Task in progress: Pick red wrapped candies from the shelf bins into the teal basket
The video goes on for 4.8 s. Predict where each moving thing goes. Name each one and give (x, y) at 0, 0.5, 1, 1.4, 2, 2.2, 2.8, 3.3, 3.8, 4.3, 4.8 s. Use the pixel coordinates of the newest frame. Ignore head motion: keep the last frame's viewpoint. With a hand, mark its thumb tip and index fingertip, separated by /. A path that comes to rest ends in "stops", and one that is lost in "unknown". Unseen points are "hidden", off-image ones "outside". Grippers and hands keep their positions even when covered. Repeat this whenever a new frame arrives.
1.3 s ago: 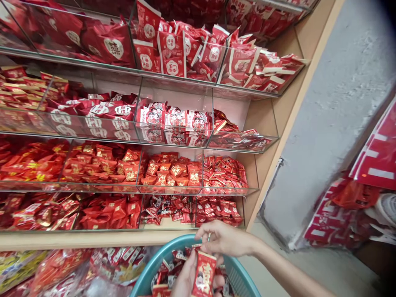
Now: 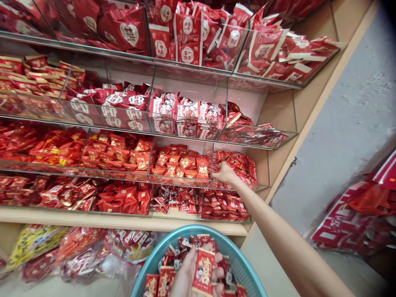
stack of red gold-edged candy packets: (204, 271) (199, 262) (200, 266) (201, 265) (195, 267) (193, 269) (195, 271) (201, 276) (201, 277) (199, 277) (203, 289)
red gold-edged candy packet: hidden hidden hidden hidden hidden hidden (232, 171) (248, 295) outside outside (244, 296)
left hand: (198, 243)/(208, 242) (194, 240)/(202, 239) (195, 243)/(202, 240) (195, 242)/(203, 240) (190, 245)/(197, 243) (188, 247)/(196, 245) (191, 249)/(197, 246) (198, 254)/(205, 249) (197, 255)/(204, 252) (196, 256)/(203, 252) (200, 266)/(208, 263)
right hand: (210, 174)/(217, 168) (219, 182)/(223, 178) (195, 252)/(200, 246) (225, 172)/(227, 171) (221, 180)/(229, 177) (219, 180)/(226, 175) (230, 170)/(235, 167) (249, 296)/(247, 282) outside/(246, 295) outside/(241, 285) (243, 283)/(242, 274)

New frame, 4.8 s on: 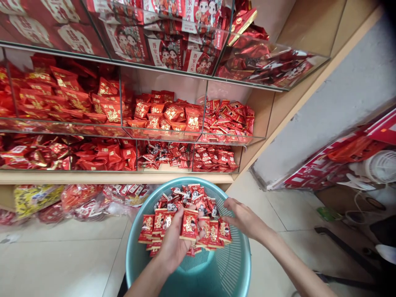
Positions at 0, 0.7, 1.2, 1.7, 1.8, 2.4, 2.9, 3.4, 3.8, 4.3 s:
stack of red gold-edged candy packets: (189, 224) (210, 257) (215, 257) (218, 251) (220, 247) (209, 230) stops
left hand: (187, 209)/(195, 206) (206, 239)/(218, 239) (204, 234)/(219, 232) (207, 234)/(224, 235) (207, 234)/(225, 237) (201, 250)/(220, 269) (205, 243)/(216, 252) (211, 251)/(212, 250) stops
right hand: (224, 217)/(224, 211) (210, 280)/(204, 233) (215, 276)/(208, 237) (218, 267)/(209, 231) (217, 261)/(210, 228) (214, 236)/(203, 212) (215, 237)/(205, 214) stops

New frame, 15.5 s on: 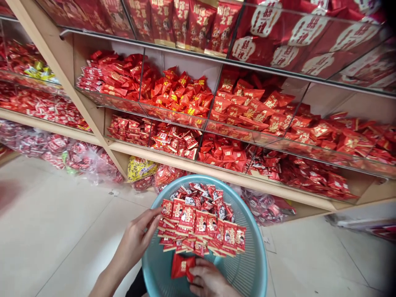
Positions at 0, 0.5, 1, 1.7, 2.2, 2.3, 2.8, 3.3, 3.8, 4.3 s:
red wrapped candy: hidden hidden hidden (231, 157) (234, 158) (236, 160) (207, 271) (201, 270) (201, 263) (201, 263)
left hand: (160, 220)/(165, 211) (164, 220)/(170, 211) (164, 214)/(168, 206) (162, 214)/(162, 205) (161, 215)/(163, 206) (162, 215)/(163, 207) (163, 216)/(164, 207) (162, 216)/(165, 207) (162, 215)/(164, 207) (165, 202)/(164, 192)
right hand: (189, 270)/(193, 265) (185, 272)/(183, 265) unknown

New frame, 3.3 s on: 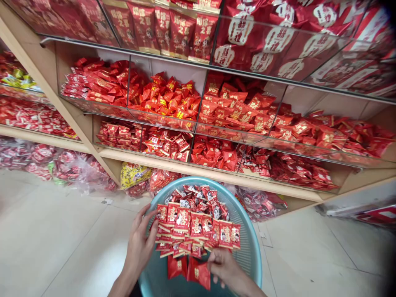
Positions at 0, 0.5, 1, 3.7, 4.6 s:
teal plastic basket: (199, 246) (201, 241) (199, 241) (198, 227) (202, 237)
left hand: (157, 221)/(159, 212) (157, 221)/(158, 212) (160, 207)/(158, 197) (157, 213)/(158, 203) (154, 219)/(158, 210)
right hand: (207, 266)/(210, 267) (217, 237)/(216, 246) (219, 169)/(216, 159) (235, 235)/(235, 242) (238, 153)/(233, 149)

